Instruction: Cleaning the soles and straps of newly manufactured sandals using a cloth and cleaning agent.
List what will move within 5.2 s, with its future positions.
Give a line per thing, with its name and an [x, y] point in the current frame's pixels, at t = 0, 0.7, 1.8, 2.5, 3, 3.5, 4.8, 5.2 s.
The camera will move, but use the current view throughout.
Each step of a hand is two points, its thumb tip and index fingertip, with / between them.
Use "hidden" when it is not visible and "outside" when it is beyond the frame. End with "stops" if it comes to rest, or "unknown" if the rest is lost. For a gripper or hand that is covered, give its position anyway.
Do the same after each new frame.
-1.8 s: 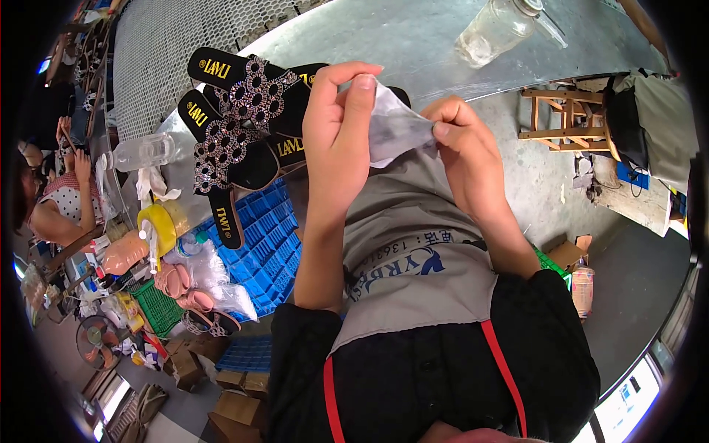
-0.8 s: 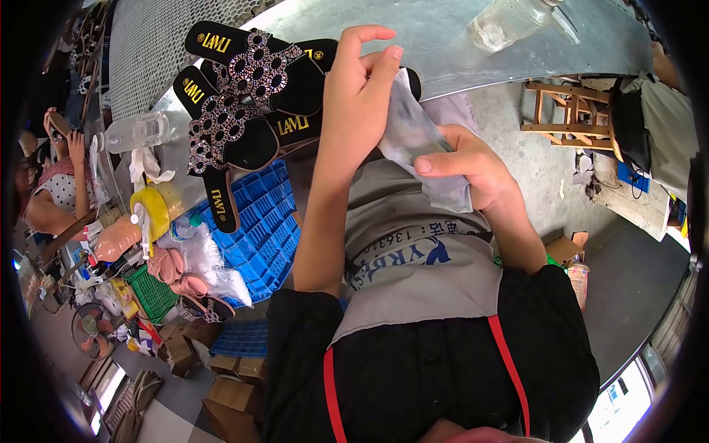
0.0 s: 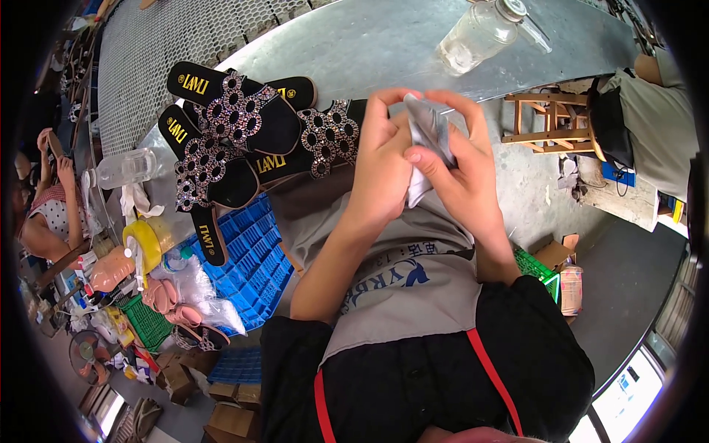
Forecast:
grey-white cleaning cloth: [428, 142] [533, 48] [524, 140] [464, 142] [366, 116] [359, 110] [364, 106] [408, 143]
clear bottle with white cap: [479, 37] [479, 37] [490, 137] [455, 39] stops
black rhinestone sandal: [316, 144] [316, 144] [316, 144] [316, 144] [334, 131] [332, 126] [329, 136] [330, 141]
left hand: [414, 113]/[404, 93] [487, 56]/[453, 16] [500, 170]/[473, 133] [440, 106]/[399, 30] [367, 139]/[334, 87] [342, 117]/[329, 79] [346, 111]/[338, 104] [344, 114]/[337, 106]
right hand: [410, 152]/[415, 118] [530, 36]/[517, 19] [524, 132]/[510, 119] [456, 146]/[448, 129] [382, 148]/[379, 135] [381, 143]/[378, 131] [380, 141]/[382, 138] [410, 171]/[407, 162]

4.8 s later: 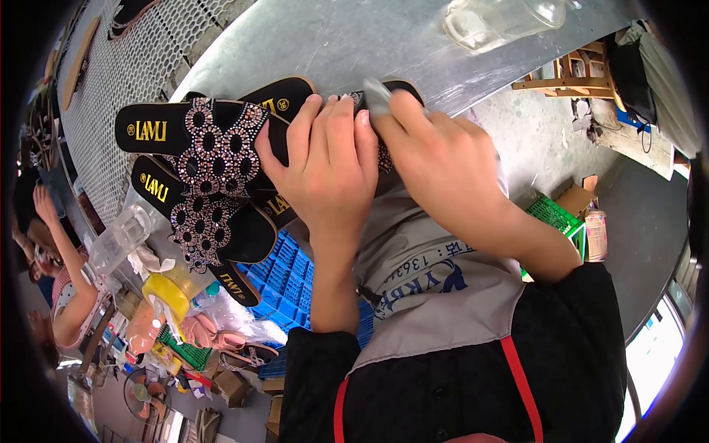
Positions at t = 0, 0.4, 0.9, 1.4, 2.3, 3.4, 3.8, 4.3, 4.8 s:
grey-white cleaning cloth: [378, 97] [441, 138] [436, 107] [400, 111] [376, 178] outside [491, 76] [552, 136] [513, 223]
black rhinestone sandal: [341, 144] [344, 150] [336, 149] [335, 143] [315, 135] outside stops
left hand: [358, 112]/[346, 104] [356, 116]/[344, 108] [357, 115]/[345, 106] [357, 110]/[344, 101] [281, 123]/[269, 99] [273, 124]/[261, 97] [336, 91]/[327, 64] [507, 128]/[511, 83] [482, 217]/[507, 170]
right hand: [407, 139]/[409, 137] [448, 172]/[443, 163] [453, 140]/[447, 130] [436, 151]/[426, 137] [351, 129]/[346, 157] outside [476, 86]/[431, 59] [580, 126]/[525, 94] [519, 161]/[465, 216]

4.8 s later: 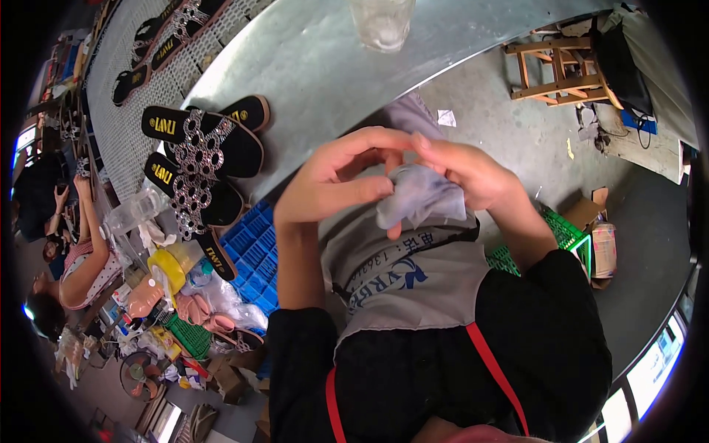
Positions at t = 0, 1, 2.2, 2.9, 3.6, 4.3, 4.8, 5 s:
grey-white cleaning cloth: [421, 197] [429, 181] [373, 167] [390, 180] [408, 167] [494, 74] [474, 94] [448, 105]
clear bottle with white cap: [382, 20] [382, 20] [382, 20] [382, 20] [382, 20] [382, 20] [438, 128] [430, 156]
left hand: [380, 188]/[405, 145] [408, 179]/[413, 147] [334, 138]/[334, 131] [348, 144]/[343, 138] [369, 147]/[376, 140] [388, 24]/outside [451, 167]/[431, 116] [445, 182]/[421, 142]
right hand: [417, 136]/[381, 194] [382, 114]/[393, 140] [399, 173]/[402, 166] [402, 158]/[388, 163] [423, 116]/[387, 123] [504, 56]/[480, 52] [478, 96]/[458, 83] [457, 112]/[438, 98]

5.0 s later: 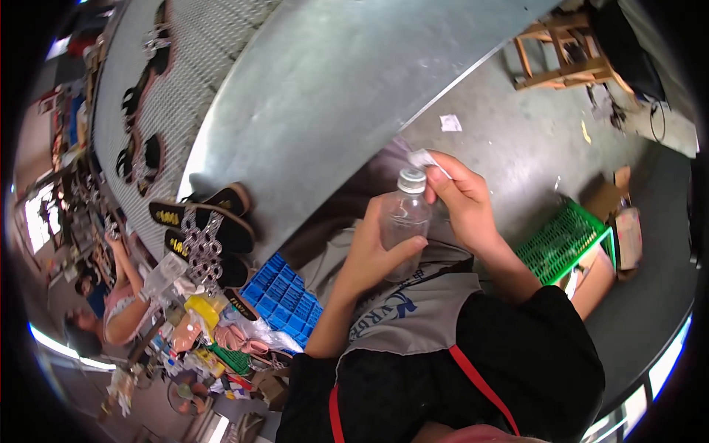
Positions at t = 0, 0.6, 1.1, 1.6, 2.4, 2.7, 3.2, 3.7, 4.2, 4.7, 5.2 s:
grey-white cleaning cloth: [422, 164] [445, 160] [466, 158] [443, 158] [432, 184] [438, 193] [387, 199] [341, 205] [229, 175] [319, 189] [426, 208]
clear bottle with white cap: [404, 225] [421, 224] [366, 166] [290, 85] [257, 113] stops
black rhinestone sandal: [203, 227] [203, 227] [203, 227] [203, 227] [205, 237] [238, 227] [220, 218] [216, 228] [170, 278] [198, 245] [266, 123]
black rhinestone sandal: [206, 260] [206, 260] [206, 260] [206, 260] [206, 260] [206, 260] [206, 260] [206, 260] [207, 287] [204, 286] [200, 254]
black rhinestone sandal: [225, 203] [225, 203] [225, 203] [225, 203] [225, 203] [225, 203] [225, 203] [225, 203] [215, 226] [192, 235] [212, 238]
left hand: [424, 242]/[403, 199] [432, 220]/[433, 199] [415, 180]/[378, 101] [351, 91]/[300, 57] [244, 248]/[187, 217] [250, 237]/[203, 199] [254, 211]/[193, 204] [238, 233]/[192, 241] [188, 327]/[155, 296] [212, 265]/[155, 255] [285, 157]/[231, 117]
right hand: [432, 172]/[413, 156] [450, 168]/[431, 154] [500, 124]/[477, 108] [450, 122]/[437, 118] [433, 148]/[416, 140] [445, 161]/[426, 154] [389, 171]/[373, 167] [323, 178]/[308, 175] [228, 176]/[216, 168] [277, 190]/[267, 182] [422, 185]/[405, 170]

